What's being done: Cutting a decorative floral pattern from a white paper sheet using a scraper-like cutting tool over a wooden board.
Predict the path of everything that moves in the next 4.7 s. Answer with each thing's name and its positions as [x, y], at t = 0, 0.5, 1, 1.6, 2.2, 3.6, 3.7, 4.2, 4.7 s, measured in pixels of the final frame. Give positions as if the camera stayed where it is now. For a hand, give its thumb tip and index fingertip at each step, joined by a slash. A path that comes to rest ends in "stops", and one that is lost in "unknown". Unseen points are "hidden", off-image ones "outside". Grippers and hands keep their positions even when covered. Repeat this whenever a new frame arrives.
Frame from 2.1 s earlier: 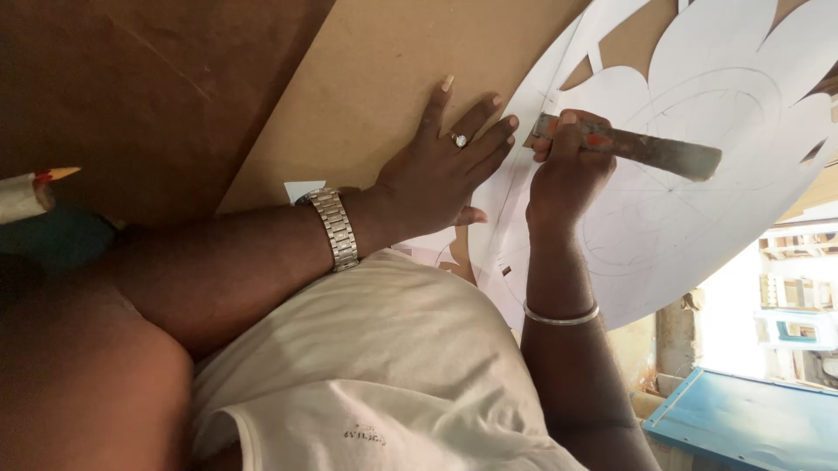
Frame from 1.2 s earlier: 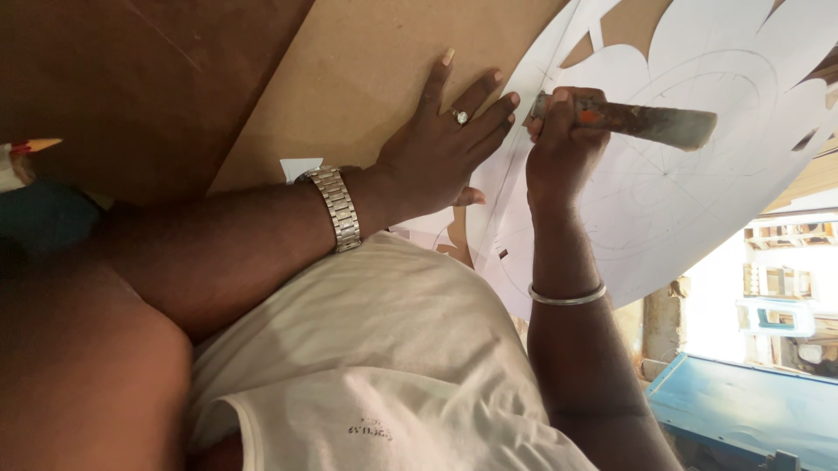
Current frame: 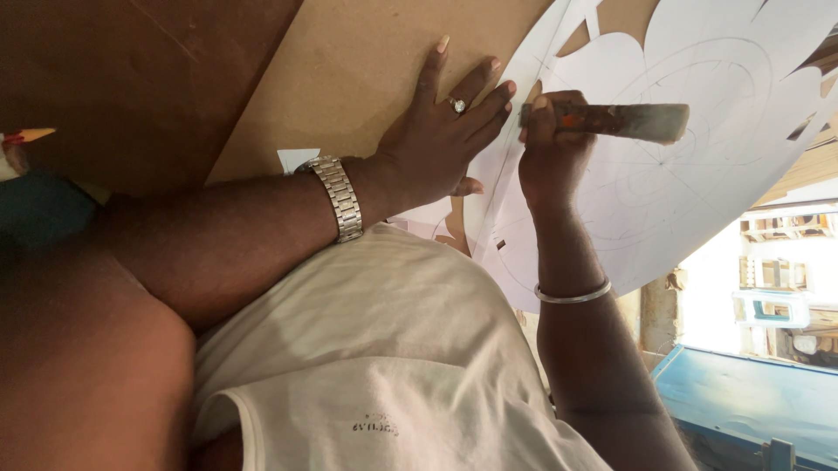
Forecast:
flat metal cutting blade with orange marks: [606, 120] [600, 123] [619, 123] [610, 129] [608, 122] [599, 164] [596, 180] [548, 240] [535, 255]
round white paper sheet with floral pattern: [660, 162] [660, 162] [660, 162] [660, 162] [660, 162] [660, 162] [660, 162] [644, 163] [626, 177]
left hand: [478, 189]/[507, 106] [478, 189]/[508, 104] [480, 188]/[506, 107] [481, 190]/[509, 107] [483, 188]/[510, 106] [503, 176]/[525, 100] [508, 171]/[529, 103] [552, 124]/[568, 33] [551, 125]/[545, 123]
right hand: [543, 104]/[536, 108] [535, 115]/[531, 121] [558, 101]/[551, 102] [555, 103]/[546, 104] [544, 110]/[536, 115] [554, 123]/[552, 119] [554, 138]/[555, 131] [541, 187]/[551, 167] [529, 203]/[543, 184]

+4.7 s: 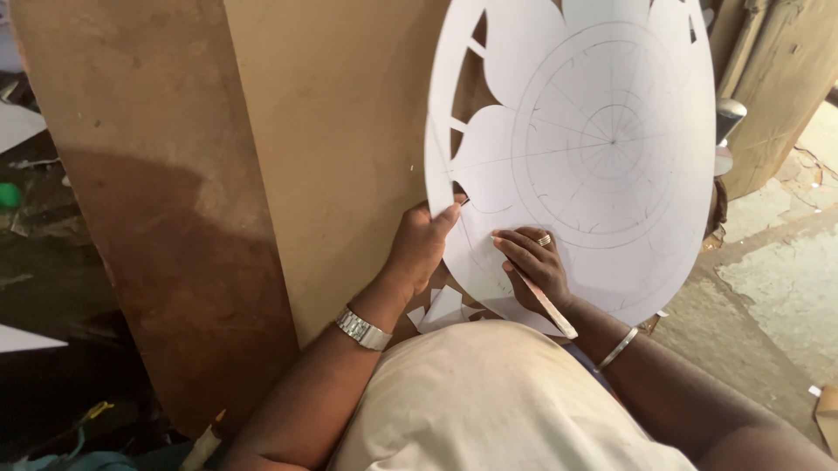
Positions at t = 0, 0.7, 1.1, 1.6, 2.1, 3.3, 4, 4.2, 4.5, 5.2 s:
flat metal cutting blade with orange marks: [538, 293] [535, 294] [535, 297] [537, 303] [538, 304] [537, 306] [547, 276] [562, 250] [532, 242] [517, 207]
round white paper sheet with floral pattern: [613, 141] [619, 143] [620, 140] [622, 148] [616, 143] [608, 147] [613, 144] [614, 140] [621, 164] [621, 170]
left hand: [457, 209]/[465, 201] [455, 209]/[460, 202] [464, 206]/[464, 204] [461, 204]/[456, 218] [454, 206]/[449, 221] [407, 211]/[408, 221] [466, 281]/[429, 212] [468, 285]/[429, 211] [466, 286]/[437, 208] [465, 282]/[436, 208]
right hand: [502, 258]/[497, 240] [502, 264]/[498, 241] [499, 263]/[498, 238] [501, 268]/[499, 245] [498, 269]/[497, 248] [496, 272]/[496, 253] [503, 242]/[502, 222] [513, 232]/[513, 219] [481, 246]/[481, 238] [472, 215]/[472, 219]

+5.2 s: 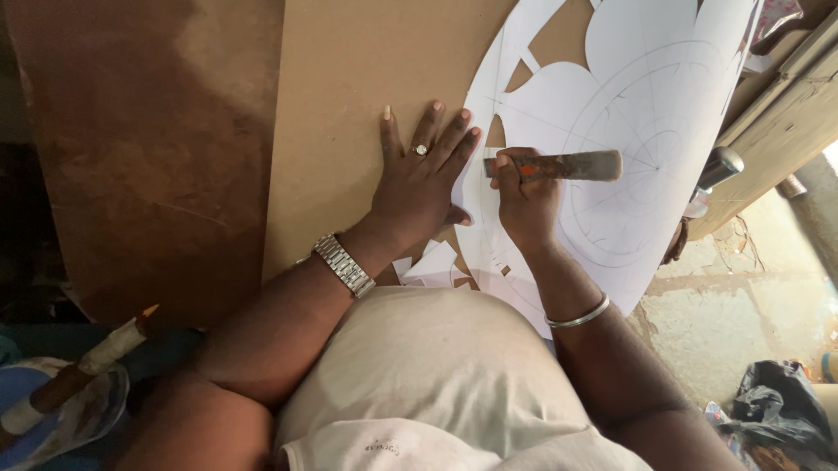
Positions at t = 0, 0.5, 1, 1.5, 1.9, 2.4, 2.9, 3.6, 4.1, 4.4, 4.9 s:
flat metal cutting blade with orange marks: [554, 166] [552, 164] [546, 153] [544, 152] [542, 159] [539, 169] [536, 182] [534, 194] [531, 197] [544, 213] [662, 266]
right hand: [503, 157]/[499, 161] [502, 155]/[497, 160] [498, 152]/[496, 159] [497, 155]/[495, 165] [495, 164]/[494, 174] [496, 177]/[491, 181] [490, 190]/[490, 199] [490, 204]/[489, 210] [488, 209]/[492, 217] [496, 215]/[497, 216] [627, 240]/[623, 232]

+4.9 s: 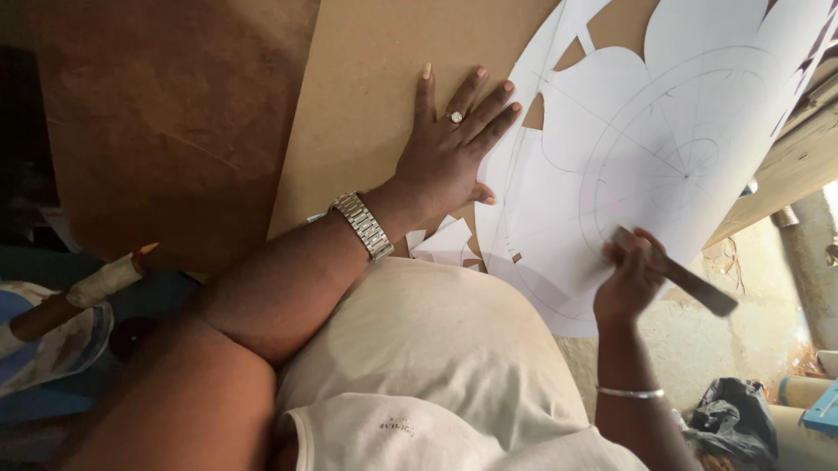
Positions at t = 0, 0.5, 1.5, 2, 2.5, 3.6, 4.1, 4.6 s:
flat metal cutting blade with orange marks: [673, 271] [699, 297] [663, 327] hidden hidden [620, 153] [616, 139] [603, 142]
round white paper sheet with floral pattern: [685, 174] [687, 173] [692, 171] [781, 33] outside [617, 14] stops
left hand: [488, 206]/[517, 105] [488, 205]/[517, 106] [492, 206]/[520, 104] [506, 189]/[496, 104] [508, 181]/[514, 108] stops
right hand: [642, 241]/[639, 233] [693, 272]/[672, 260] [661, 307]/[645, 293] outside/[822, 258] unknown

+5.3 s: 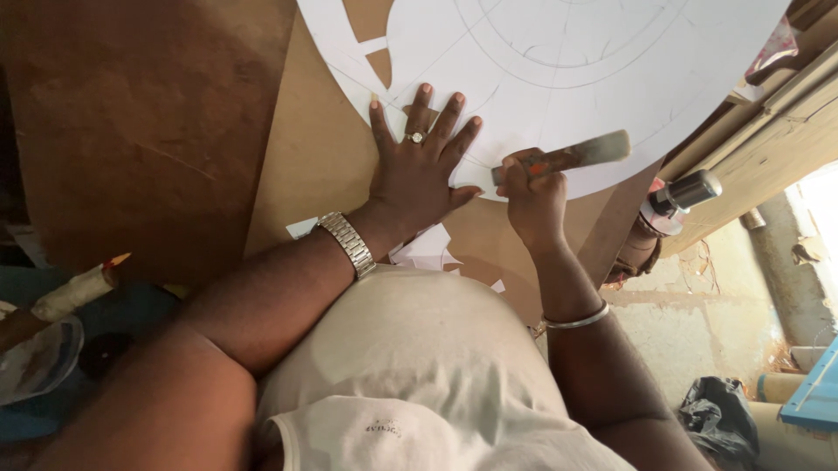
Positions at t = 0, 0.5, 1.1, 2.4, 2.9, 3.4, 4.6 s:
flat metal cutting blade with orange marks: [562, 158] [575, 166] [572, 178] [570, 190] stops

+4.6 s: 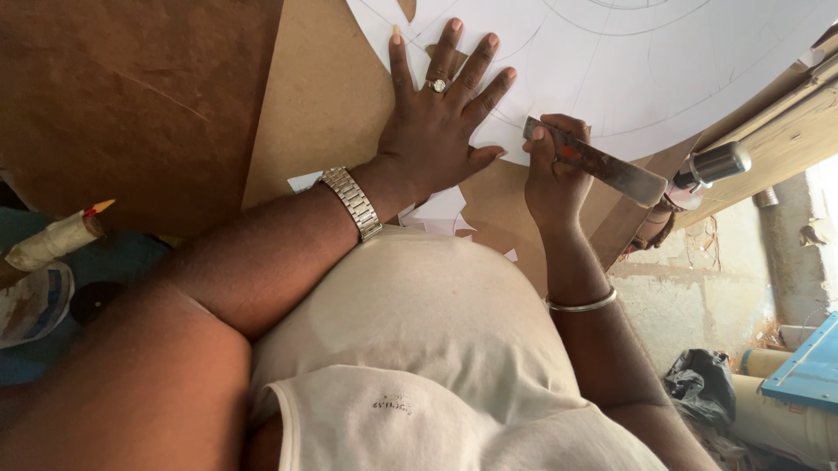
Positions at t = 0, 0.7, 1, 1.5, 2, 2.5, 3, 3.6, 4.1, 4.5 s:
flat metal cutting blade with orange marks: [594, 161] [595, 166] [597, 169] [599, 172] [598, 173] [597, 176] stops
right hand: [542, 131]/[544, 124] [544, 133]/[547, 127] [544, 135]/[549, 128] [547, 139]/[551, 131] [547, 141]/[551, 133] [547, 141]/[550, 133] [547, 142]/[552, 132] [544, 147]/[549, 137] stops

